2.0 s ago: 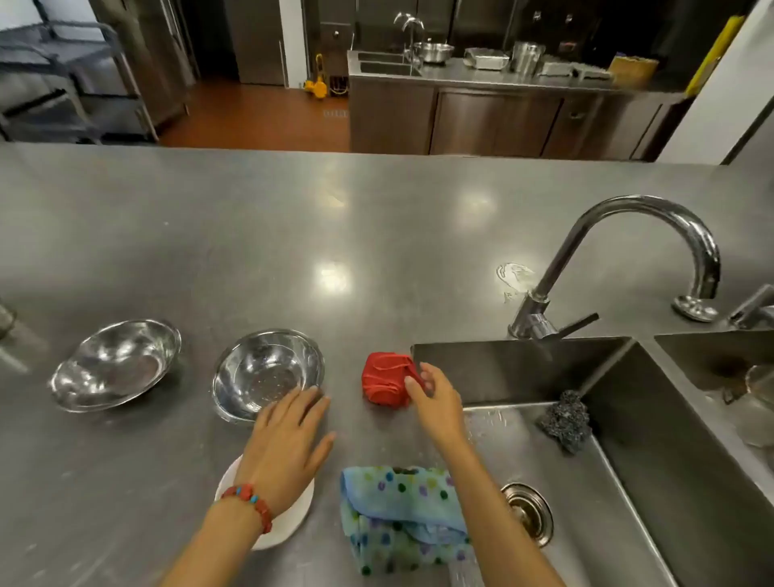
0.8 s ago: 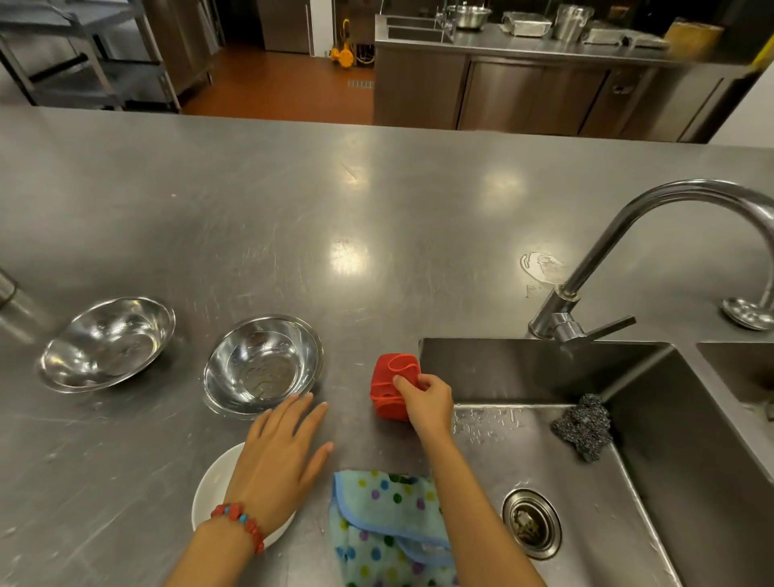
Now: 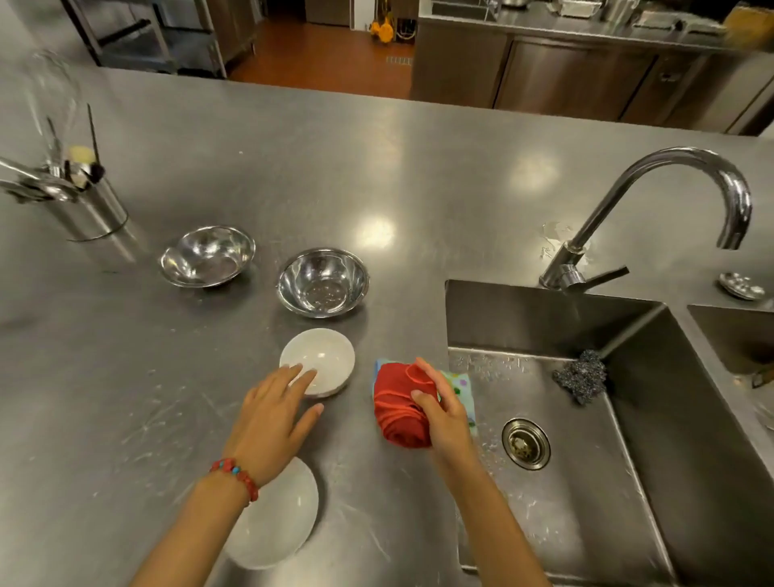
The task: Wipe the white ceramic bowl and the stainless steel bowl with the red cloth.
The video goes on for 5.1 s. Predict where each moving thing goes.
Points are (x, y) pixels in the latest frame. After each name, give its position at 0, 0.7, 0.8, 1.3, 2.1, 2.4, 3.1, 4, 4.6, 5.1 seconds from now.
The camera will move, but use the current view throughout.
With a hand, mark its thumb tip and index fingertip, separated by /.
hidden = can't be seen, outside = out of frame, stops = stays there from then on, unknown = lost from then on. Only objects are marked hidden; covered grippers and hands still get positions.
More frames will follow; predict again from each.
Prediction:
red cloth: (404, 403) (313, 512) (309, 524) (311, 532) (278, 493) (257, 507) (260, 515) (289, 477) (299, 499) (351, 493)
white ceramic bowl: (273, 513) (273, 513) (273, 513) (271, 506) (247, 506) (265, 493) (262, 499) (258, 493) (272, 501) (294, 486)
left hand: (323, 403)/(311, 372) (229, 498)/(230, 462) (231, 505)/(233, 472) (240, 519)/(249, 487) (234, 469)/(260, 452) (244, 458)/(262, 451) (247, 456)/(263, 450) (244, 459)/(265, 440) (251, 462)/(271, 456) (263, 457)/(280, 458)
right hand: (411, 391)/(417, 357) (305, 496)/(323, 472) (302, 506)/(319, 486) (305, 515)/(324, 492) (266, 492)/(267, 469) (238, 504)/(250, 461) (234, 509)/(241, 471) (285, 473)/(294, 441) (290, 481)/(307, 458) (344, 476)/(363, 452)

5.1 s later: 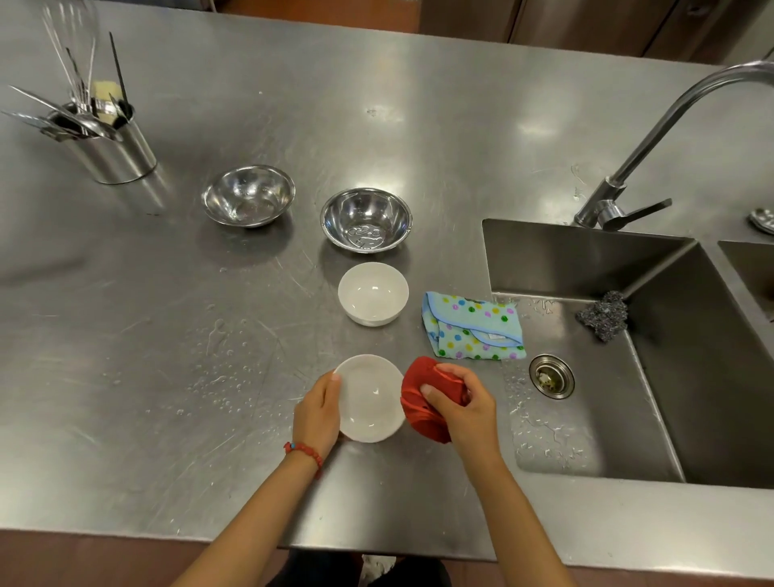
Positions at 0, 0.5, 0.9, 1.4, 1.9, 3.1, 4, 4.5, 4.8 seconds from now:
red cloth: (429, 397) (415, 346) (409, 306) (416, 301) (392, 290) (362, 319) (381, 308) (408, 305) (403, 299)
white ceramic bowl: (373, 294) (373, 294) (371, 292) (374, 291) (359, 293) (371, 297) (354, 298) stops
left hand: (334, 376)/(348, 378) (325, 328)/(331, 337) (353, 289)/(356, 282) (349, 304)/(354, 283) (344, 277)/(357, 268) (346, 286)/(364, 276) (336, 280)/(348, 272) (339, 281)/(348, 280) (334, 281)/(345, 293)
right hand: (421, 384)/(438, 362) (408, 334)/(424, 315) (405, 295)/(419, 280) (413, 287)/(429, 272) (385, 285)/(395, 263) (350, 312)/(349, 291) (375, 297)/(384, 279) (405, 292)/(417, 275) (401, 286)/(413, 270)

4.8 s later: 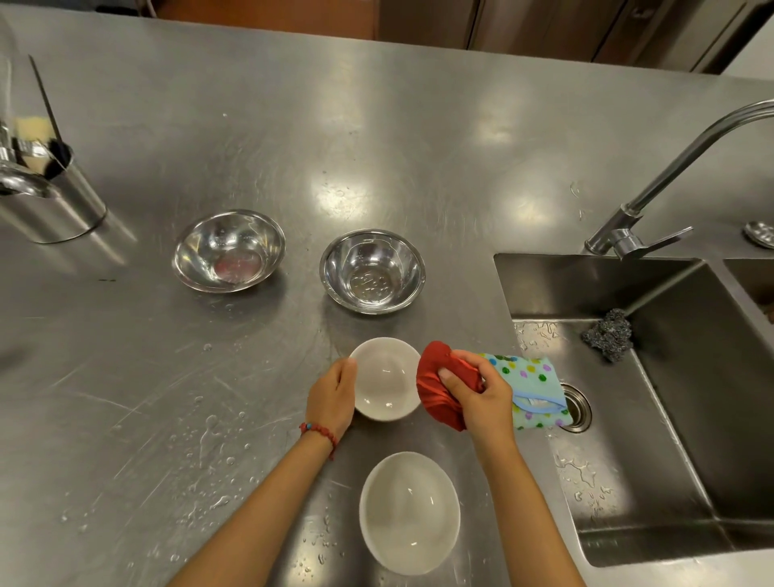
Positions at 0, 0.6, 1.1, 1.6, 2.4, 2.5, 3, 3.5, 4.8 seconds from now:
red cloth: (445, 385) (433, 345) (439, 348) (448, 340) (407, 345) (389, 359) (433, 336) (405, 416) (401, 402)
stainless steel bowl: (373, 271) (373, 269) (370, 271) (375, 262) (428, 360) (425, 360) (431, 394) (439, 406) (444, 415)
left hand: (350, 356)/(364, 368) (341, 280)/(339, 285) (339, 297)/(342, 294) (333, 288)/(338, 282) (358, 340)/(379, 342) (354, 344)/(374, 346) (359, 362)/(379, 370) (364, 363)/(385, 389) (365, 373)/(387, 381)
right hand: (439, 367)/(453, 349) (429, 333)/(441, 314) (435, 336)/(446, 319) (445, 329)/(456, 311) (398, 334)/(403, 313) (377, 357)/(379, 332) (435, 349)/(428, 319) (389, 405)/(386, 380) (388, 394)/(391, 365)

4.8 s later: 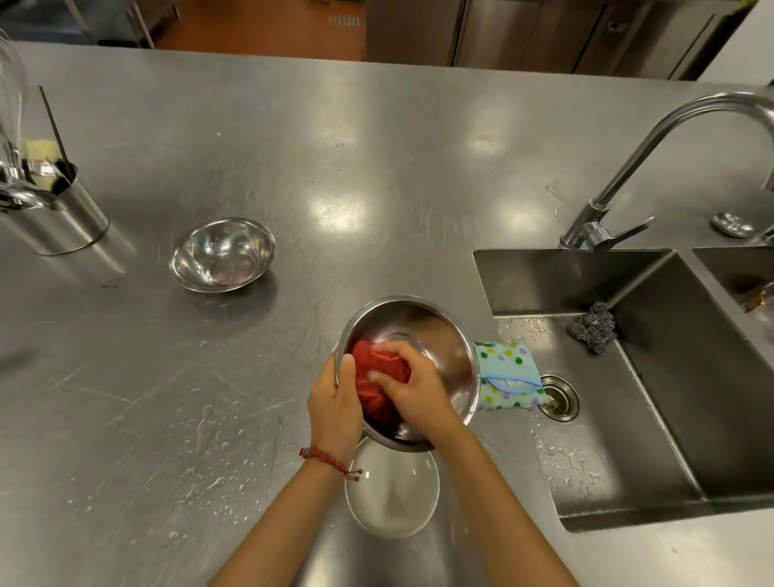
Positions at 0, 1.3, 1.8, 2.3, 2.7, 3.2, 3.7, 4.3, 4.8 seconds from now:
red cloth: (379, 378) (410, 359) (386, 339) (438, 299) (428, 308) (404, 308) (357, 307) (344, 319) (346, 315)
stainless steel bowl: (406, 373) (390, 367) (394, 353) (355, 278) (354, 272) stops
left hand: (345, 352)/(364, 357) (330, 350)/(347, 373) (336, 341)/(351, 361) (313, 285)/(325, 288) (318, 285)/(328, 287) (316, 288)/(310, 293) (187, 279)/(188, 291) (204, 284)/(202, 274) (196, 288)/(199, 277)
right hand: (367, 371)/(369, 344) (411, 362)/(406, 341) (378, 331)/(380, 309) (437, 283)/(449, 266) (426, 295)/(438, 278) (400, 296)/(409, 278) (353, 299)/(359, 280) (341, 309)/(347, 288) (344, 303)/(349, 283)

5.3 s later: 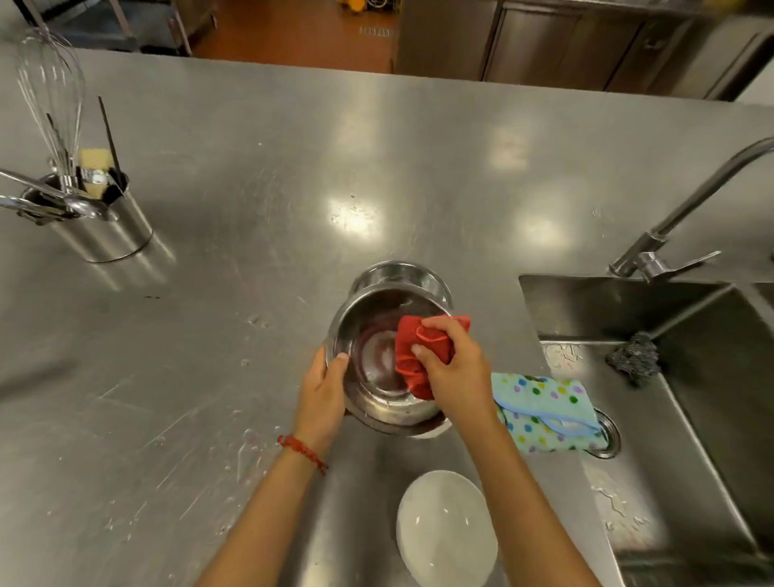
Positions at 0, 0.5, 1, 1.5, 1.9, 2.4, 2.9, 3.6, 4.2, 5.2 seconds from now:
red cloth: (423, 351) (423, 364) (435, 430) (490, 375) (445, 373) (433, 384) (438, 395) (423, 435) (442, 374) (419, 372)
stainless steel bowl: (393, 358) (460, 388) (465, 393) (455, 380) (481, 393) (474, 394) (476, 406) (440, 397) (307, 329) (289, 306)
left hand: (343, 352)/(357, 339) (395, 371)/(417, 363) (396, 377)/(415, 398) (392, 367)/(406, 374) (414, 383)/(433, 381) (417, 379)/(435, 366) (419, 383)/(428, 365) (374, 378)/(396, 375) (253, 333)/(264, 334) (265, 326)/(241, 334)
right hand: (412, 343)/(417, 322) (417, 363)/(414, 341) (428, 417)/(420, 396) (492, 389)/(486, 366) (442, 360)/(448, 337) (426, 370)/(429, 344) (427, 393)/(421, 364) (411, 420)/(405, 392) (436, 357)/(445, 335) (415, 357)/(423, 334)

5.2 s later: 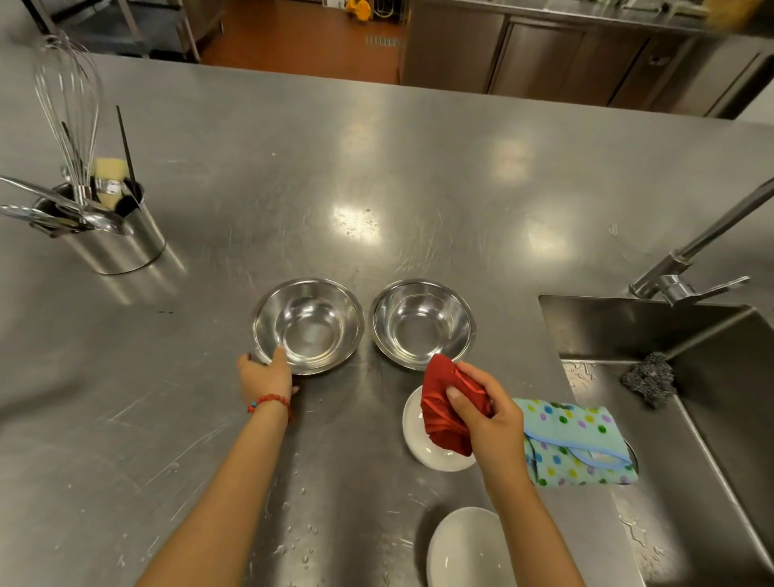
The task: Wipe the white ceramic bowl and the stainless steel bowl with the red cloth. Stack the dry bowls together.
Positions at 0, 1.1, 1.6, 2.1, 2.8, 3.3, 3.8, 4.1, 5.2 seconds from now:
red cloth: (451, 404) (559, 347) (536, 330) stops
white ceramic bowl: (470, 552) (470, 552) (470, 552) (470, 552) (470, 552) (470, 552) hidden hidden (470, 568)
white ceramic bowl: (433, 432) (433, 432) (433, 432) (433, 432) (443, 425) (452, 375) (429, 314) (425, 318) (444, 334)
left hand: (283, 346)/(257, 353) (549, 331)/(543, 333) (526, 315)/(507, 312) (488, 370)/(489, 360) (412, 428)/(405, 415) (411, 376)/(416, 367) (398, 314)/(393, 309) (391, 316)/(388, 311) (428, 540)/(424, 518)
right hand: (447, 387)/(457, 365) (572, 332)/(579, 321) (548, 317)/(548, 309) (544, 370)/(538, 356) (476, 421)/(470, 410) (487, 375)/(477, 362) (459, 317)/(454, 326) (452, 316)/(446, 322) (515, 541)/(504, 524)

